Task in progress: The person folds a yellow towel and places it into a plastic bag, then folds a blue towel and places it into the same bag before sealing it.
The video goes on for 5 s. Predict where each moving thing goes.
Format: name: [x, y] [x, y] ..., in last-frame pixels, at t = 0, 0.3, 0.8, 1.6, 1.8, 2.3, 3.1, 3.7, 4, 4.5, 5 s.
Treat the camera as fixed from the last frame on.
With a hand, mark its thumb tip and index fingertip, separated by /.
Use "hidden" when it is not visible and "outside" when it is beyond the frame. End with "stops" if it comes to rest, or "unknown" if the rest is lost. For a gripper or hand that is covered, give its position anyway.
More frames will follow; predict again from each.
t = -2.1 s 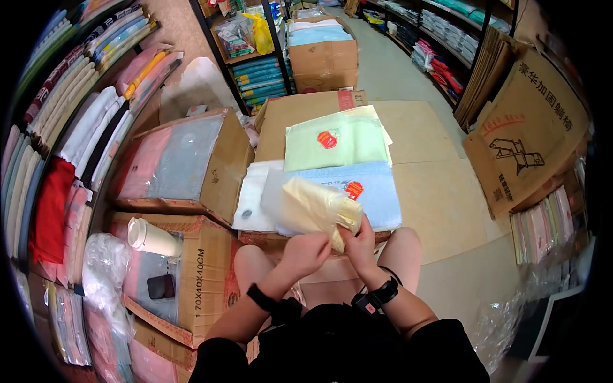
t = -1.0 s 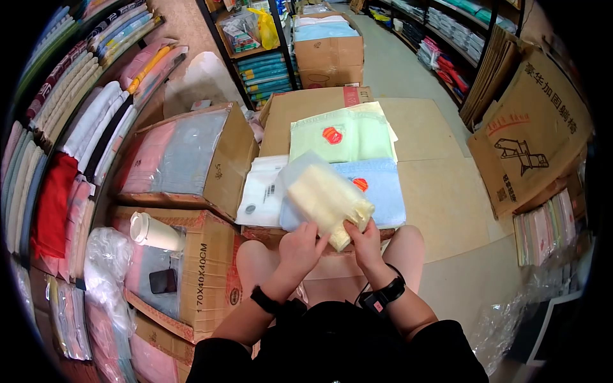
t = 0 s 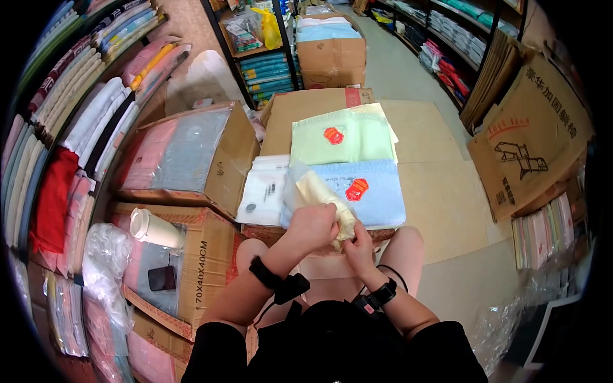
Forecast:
folded yellow towel: [321, 198] [318, 200] [332, 201] [322, 228] [320, 232] [321, 225] [331, 222] [327, 239] [321, 243] [325, 246] [330, 244]
translucent plastic bag: [313, 192] [317, 198] [333, 202] [325, 226] [324, 230] [322, 225] [331, 219] [325, 231] [321, 235] [323, 239] [329, 237]
left hand: [337, 219]/[328, 216] [349, 229]/[343, 226] [339, 249]/[333, 248] [291, 214]/[292, 204] [281, 205]/[287, 201] [287, 209]/[288, 201] [333, 235]/[323, 202] [304, 204]/[306, 195] [295, 196]/[302, 194] [298, 211]/[303, 205] [314, 236]/[315, 222]
right hand: [340, 233]/[347, 213] [339, 234]/[342, 217] [350, 213]/[351, 205] [356, 207]/[357, 209] [356, 208]/[354, 211] [375, 197]/[358, 206] [351, 196]/[343, 199] [337, 204]/[335, 194] [346, 194]/[338, 197] [351, 198]/[344, 205] [363, 197]/[355, 194]

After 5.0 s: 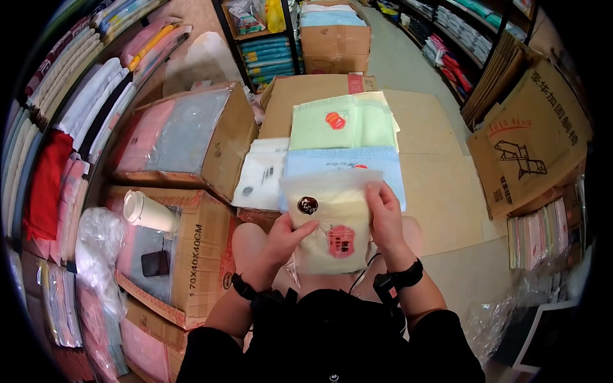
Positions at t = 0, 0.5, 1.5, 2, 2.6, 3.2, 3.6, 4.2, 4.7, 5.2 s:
folded yellow towel: [330, 230] [327, 235] [324, 254] [334, 252] [331, 249] [334, 251] [336, 250] [340, 246] stops
translucent plastic bag: [330, 223] [326, 229] [323, 248] [334, 247] [331, 243] [334, 247] [336, 247] [340, 242] stops
left hand: [314, 221]/[315, 207] [301, 213]/[305, 207] [293, 215]/[291, 204] [317, 233]/[309, 230] [322, 233]/[315, 229] [332, 233]/[327, 230] [333, 231]/[329, 229] [333, 231]/[330, 229] [337, 234]/[333, 233] [331, 235]/[329, 234]
right hand: [368, 183]/[359, 179] [358, 203]/[349, 202] [341, 219]/[338, 219] [356, 218]/[353, 217] [346, 223]/[342, 224] [341, 229]/[341, 227] [342, 229]/[344, 227] [350, 224]/[352, 225] [347, 229]/[349, 228] [352, 226]/[354, 225]

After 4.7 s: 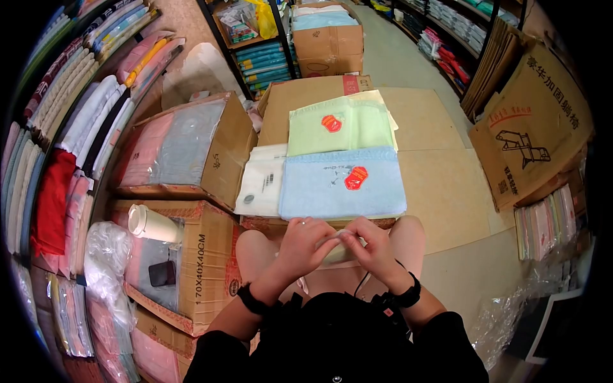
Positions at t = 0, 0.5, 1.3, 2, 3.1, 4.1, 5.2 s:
folded yellow towel: [338, 254] [340, 251] [340, 249] [342, 243] [345, 243] [337, 250] [336, 256]
left hand: [334, 238]/[330, 237] [328, 240]/[326, 238] [314, 242]/[311, 243] [301, 237]/[298, 235] [308, 241]/[303, 237] [326, 240]/[321, 240] [321, 251]/[317, 250]
right hand: [344, 233]/[346, 232] [348, 230]/[351, 228] [362, 229]/[364, 230] [377, 215]/[379, 219] unknown

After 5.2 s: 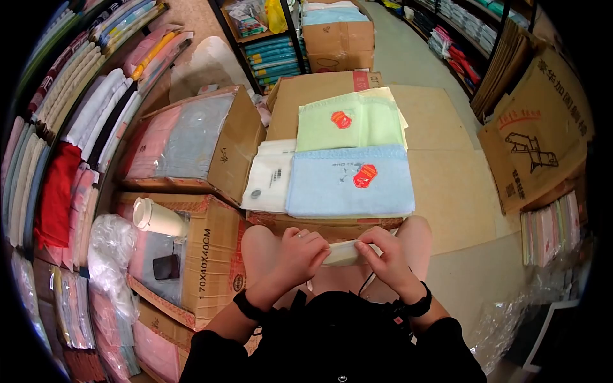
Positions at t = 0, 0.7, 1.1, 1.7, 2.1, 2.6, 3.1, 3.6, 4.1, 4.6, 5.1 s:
folded yellow towel: [343, 255] [339, 257] [334, 259] [351, 243] [324, 258] [327, 262] [331, 266] [330, 255] [329, 251] [328, 253] [327, 244]
translucent plastic bag: [343, 253] [339, 256] [334, 258] [350, 239] [324, 253] [326, 259] [331, 263] [330, 257] [329, 256] [328, 253] [327, 243]
left hand: [328, 250]/[324, 248] [304, 258]/[301, 256] [298, 260]/[294, 258] [311, 232]/[315, 225] [321, 240]/[325, 237] [321, 247]/[320, 244] [326, 248]/[324, 248] [325, 250]/[322, 250] [325, 259]/[320, 257] [293, 251]/[288, 251] [284, 240]/[279, 237]
right hand: [358, 243]/[361, 241] [373, 242]/[375, 242] [367, 244]/[370, 243] [397, 208]/[394, 211] [337, 236]/[339, 225] [333, 248]/[338, 244] [334, 248]/[340, 244] [335, 254]/[340, 250] [337, 256]/[341, 253] [364, 240]/[364, 236] [361, 229]/[364, 225]

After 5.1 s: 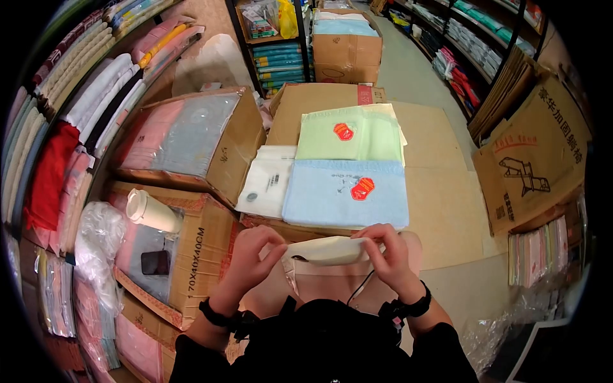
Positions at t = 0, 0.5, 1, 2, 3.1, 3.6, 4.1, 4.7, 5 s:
folded yellow towel: [327, 252] [333, 267] [334, 258] [342, 256] [319, 268] [327, 259] [326, 246] [332, 276] [334, 258]
translucent plastic bag: [327, 251] [333, 265] [334, 257] [342, 255] [321, 263] [327, 259] [325, 243] [332, 273] [333, 261]
left hand: [284, 245]/[279, 242] [335, 258]/[330, 255] [292, 258]/[288, 258] [331, 252]/[327, 250] [322, 251]/[324, 249] [301, 250]/[303, 247] [279, 235]/[279, 233] [330, 265]/[328, 262] [327, 265]/[323, 263]
right hand: [361, 240]/[364, 236] [344, 253]/[348, 252] [369, 243]/[371, 244] [358, 242]/[361, 241] [328, 253]/[331, 248] [362, 248]/[362, 243] [367, 242]/[371, 242] [335, 264]/[347, 260] [340, 264]/[345, 261]

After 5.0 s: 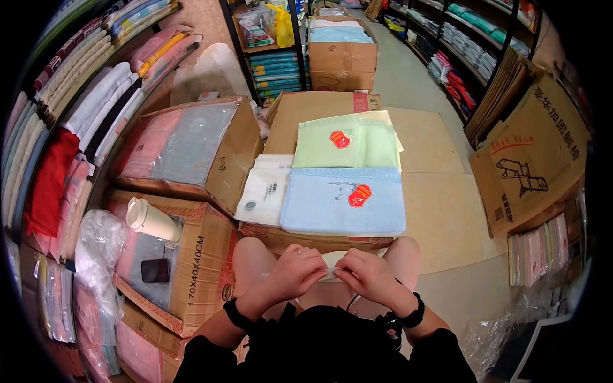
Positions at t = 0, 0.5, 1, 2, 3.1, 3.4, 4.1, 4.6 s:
folded yellow towel: [331, 264] [328, 282] [326, 278] [327, 285] [344, 258] [341, 254] [323, 246] [190, 78]
translucent plastic bag: [330, 267] [328, 279] [326, 276] [327, 283] [340, 255] [341, 248] [322, 241] [190, 76]
left hand: [325, 271]/[321, 270] [322, 274]/[318, 272] [320, 275]/[316, 273] [326, 279]/[322, 276] [278, 261]/[275, 255] [318, 273]/[318, 244] [315, 264]/[321, 254] [222, 133]/[224, 126]
right hand: [337, 270]/[343, 267] [336, 271]/[341, 270] [333, 274]/[338, 273] [330, 276]/[338, 274] [378, 248]/[383, 250] [396, 219]/[387, 229] [346, 254]/[347, 236] [350, 263]/[347, 255]

